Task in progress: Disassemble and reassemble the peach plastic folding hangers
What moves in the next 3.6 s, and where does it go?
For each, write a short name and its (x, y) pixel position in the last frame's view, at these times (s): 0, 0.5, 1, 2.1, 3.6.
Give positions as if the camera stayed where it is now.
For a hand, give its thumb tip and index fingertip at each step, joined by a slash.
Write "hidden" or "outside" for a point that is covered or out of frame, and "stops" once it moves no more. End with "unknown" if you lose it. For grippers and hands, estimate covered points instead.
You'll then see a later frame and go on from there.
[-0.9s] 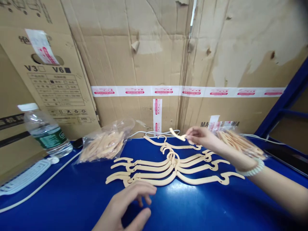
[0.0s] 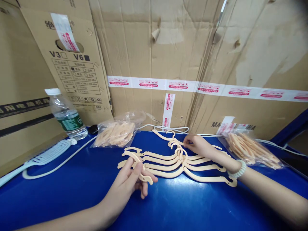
peach plastic folding hanger: (174, 140) (184, 138) (198, 158) (200, 179) (183, 170)
peach hanger end piece: (140, 169) (134, 164) (136, 160) (134, 164) (132, 167)
left hand: (144, 161)/(144, 169) (151, 169)/(147, 166) (146, 164)/(142, 168) (149, 170)/(142, 175) (161, 222)/(167, 185)
right hand: (184, 144)/(184, 146) (199, 150)/(201, 151) (212, 165)/(205, 162) (215, 184)/(203, 174) (205, 177)/(202, 181)

